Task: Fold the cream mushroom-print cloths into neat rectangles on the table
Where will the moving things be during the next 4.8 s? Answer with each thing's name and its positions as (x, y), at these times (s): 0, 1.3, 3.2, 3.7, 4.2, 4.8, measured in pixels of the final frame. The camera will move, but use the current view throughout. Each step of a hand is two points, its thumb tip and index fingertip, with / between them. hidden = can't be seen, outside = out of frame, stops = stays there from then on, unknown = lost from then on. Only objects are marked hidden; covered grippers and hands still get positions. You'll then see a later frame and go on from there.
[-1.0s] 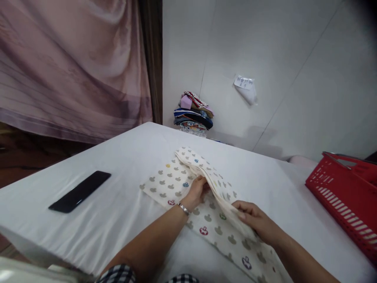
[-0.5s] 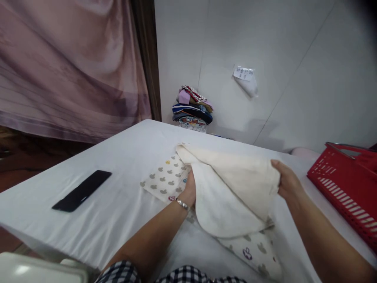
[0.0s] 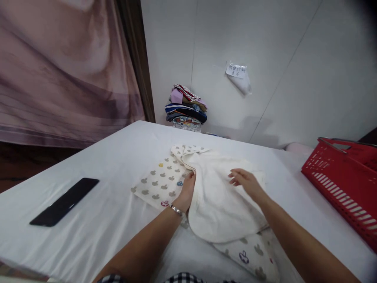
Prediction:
cream mushroom-print cloth: (212, 200) (218, 197) (252, 216) (265, 210) (241, 151) (225, 183)
left hand: (200, 173)/(201, 172) (190, 165)/(196, 168) (164, 151)/(167, 150) (190, 123)/(192, 120) (184, 126)/(183, 128) (209, 206)/(221, 224)
right hand: (234, 173)/(231, 173) (274, 156)/(274, 158) unknown

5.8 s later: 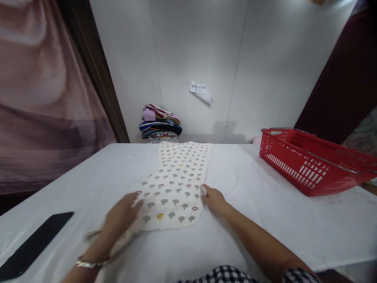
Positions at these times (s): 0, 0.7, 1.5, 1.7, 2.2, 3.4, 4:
cream mushroom-print cloth: (176, 189) (169, 185) (171, 180) (173, 177) (178, 183) (183, 187) (183, 188)
right hand: (203, 196)/(201, 186) (201, 196)/(201, 195) (200, 197)/(197, 193) (191, 203)/(189, 200) (221, 173)/(217, 171) (219, 221)/(214, 217) (223, 224)/(216, 221)

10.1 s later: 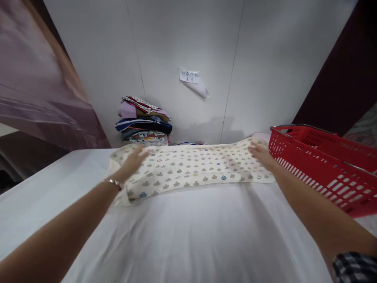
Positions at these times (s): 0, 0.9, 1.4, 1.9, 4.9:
cream mushroom-print cloth: (191, 167) (194, 178) (189, 234) (186, 230) (190, 199)
right hand: (249, 150)/(252, 143) (286, 206)/(271, 195) outside (293, 216)/(286, 203) (244, 160)/(242, 155)

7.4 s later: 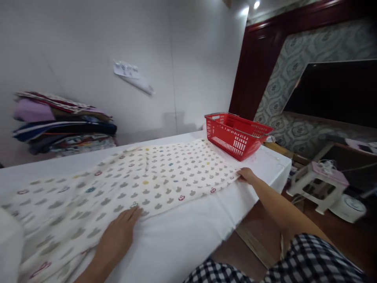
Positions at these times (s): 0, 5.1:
cream mushroom-print cloth: (141, 181) (159, 177)
left hand: (123, 228)/(138, 210) (165, 157)/(161, 153)
right hand: (235, 172)/(235, 172) (207, 140)/(209, 143)

